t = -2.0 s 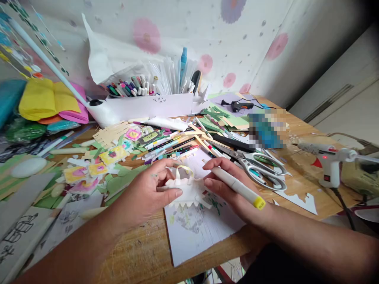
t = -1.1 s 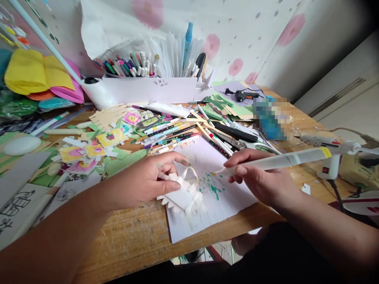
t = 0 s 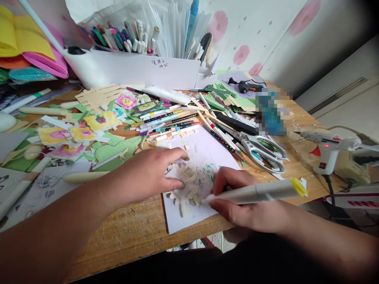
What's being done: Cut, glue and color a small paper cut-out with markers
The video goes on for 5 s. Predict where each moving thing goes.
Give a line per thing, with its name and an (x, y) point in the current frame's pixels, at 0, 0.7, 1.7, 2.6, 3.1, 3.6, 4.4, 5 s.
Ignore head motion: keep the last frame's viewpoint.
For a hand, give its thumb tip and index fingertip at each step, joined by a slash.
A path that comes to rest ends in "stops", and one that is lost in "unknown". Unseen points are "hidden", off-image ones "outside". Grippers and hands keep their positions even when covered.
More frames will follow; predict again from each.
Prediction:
small paper cut-out with zigzag edge: (184, 188) (184, 185) (186, 186) (185, 184) (185, 184) (184, 185) (184, 185) (190, 197)
white marker with yellow end: (258, 192) (254, 198) (260, 188) (252, 222) (253, 228) (251, 228) (251, 224) (282, 190)
left hand: (181, 182)/(188, 161) (180, 182)/(187, 161) (182, 182)/(187, 161) (181, 182)/(187, 160) (182, 184)/(188, 160) (183, 183)/(188, 160) (183, 183)/(188, 159) (199, 184)/(197, 148)
right hand: (210, 201)/(222, 198) (208, 203)/(219, 199) (213, 198)/(224, 199) (198, 222)/(210, 216) (198, 221)/(210, 222) (197, 221)/(211, 221) (199, 230)/(218, 231) (212, 178)/(214, 154)

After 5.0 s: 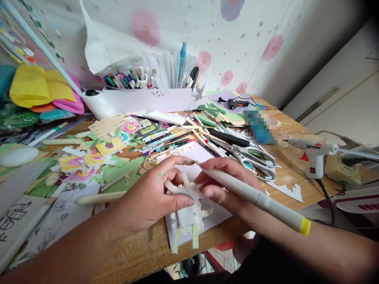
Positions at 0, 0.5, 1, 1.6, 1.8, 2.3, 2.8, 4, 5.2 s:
small paper cut-out with zigzag edge: (188, 210) (185, 205) (170, 219) (165, 222) stops
white marker with yellow end: (256, 196) (254, 183) (239, 188) (222, 197) (229, 187) (229, 194) (227, 204) (229, 193) (231, 189)
left hand: (194, 197)/(192, 165) (195, 198)/(192, 168) (175, 216)/(189, 170) (175, 220)/(186, 178) (176, 219)/(186, 179) (175, 220)/(186, 178) (177, 216)/(186, 178) (176, 218)/(186, 179) (177, 220)/(187, 180)
right hand: (203, 191)/(204, 170) (212, 180)/(207, 166) (209, 208)/(215, 200) (192, 209)/(200, 204) (194, 202)/(203, 200) (192, 206)/(201, 203) (191, 210)/(202, 207) (191, 205)/(203, 204) (197, 199)/(207, 203)

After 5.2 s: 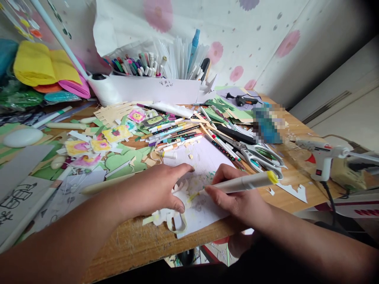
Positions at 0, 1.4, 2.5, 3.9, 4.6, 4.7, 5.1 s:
white marker with yellow end: (242, 183) (232, 181) (238, 182) (244, 195) (252, 190) (236, 198) (235, 184)
left hand: (183, 210)/(193, 173) (177, 199)/(177, 195) (180, 202)/(178, 193) stops

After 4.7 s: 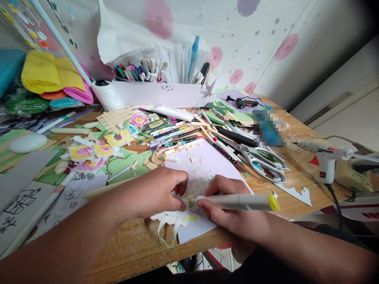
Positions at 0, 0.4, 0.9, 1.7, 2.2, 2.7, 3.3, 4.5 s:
small paper cut-out with zigzag edge: (174, 214) (172, 212) (185, 197) (232, 265) (232, 271) (255, 256) (231, 179) (215, 141)
white marker with yellow end: (239, 203) (236, 187) (223, 185) hidden hidden hidden (228, 182) (228, 182)
left hand: (181, 207)/(180, 198) (182, 209)/(180, 197) (194, 197)/(188, 169) unknown
right hand: (203, 197)/(214, 201) (206, 190)/(217, 195) (220, 173)/(207, 173) (246, 274)/(250, 244) (254, 258)/(248, 231) unknown

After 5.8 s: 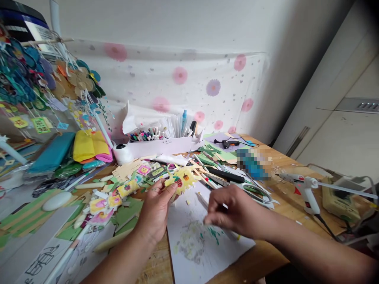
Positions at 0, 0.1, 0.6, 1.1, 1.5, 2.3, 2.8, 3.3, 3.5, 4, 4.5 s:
small paper cut-out with zigzag edge: (182, 181) (186, 182) (185, 183) (182, 180) (192, 188) (188, 184) (194, 190) (181, 179) (183, 181) (191, 192) (191, 191)
left hand: (181, 182)/(175, 178) (184, 184)/(178, 180) (185, 186)/(179, 182) (180, 184)/(175, 182) (190, 190)/(187, 183) (186, 185)/(179, 181) (191, 188)/(187, 181) (178, 181)/(173, 179) (180, 182)/(174, 181) (192, 192)/(186, 186) (189, 190)/(185, 184)
right hand: (203, 230)/(216, 227) (192, 202)/(200, 201) (188, 216)/(198, 215) (220, 283)/(265, 281) (202, 191)/(195, 190) (212, 195)/(218, 201) (202, 200)/(212, 203) (229, 264)/(245, 267) outside (204, 206)/(194, 199) (204, 204)/(200, 196)

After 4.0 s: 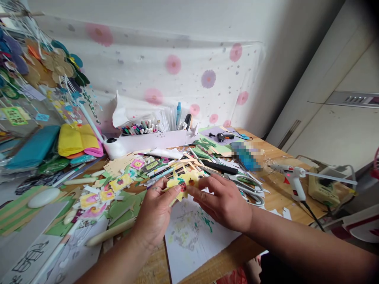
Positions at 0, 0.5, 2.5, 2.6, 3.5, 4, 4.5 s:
small paper cut-out with zigzag edge: (184, 184) (184, 183) (180, 174) (180, 175) (209, 181) (216, 178) (208, 253)
left hand: (184, 184)/(179, 178) (182, 182)/(178, 177) (173, 175)/(174, 173) (174, 177)/(174, 174) (175, 183)/(171, 178) (160, 172)/(156, 169) (202, 236)/(198, 241)
right hand: (197, 197)/(187, 191) (197, 195)/(193, 188) outside outside (215, 173)/(205, 163) (213, 171)/(205, 163) (205, 230)/(187, 225)

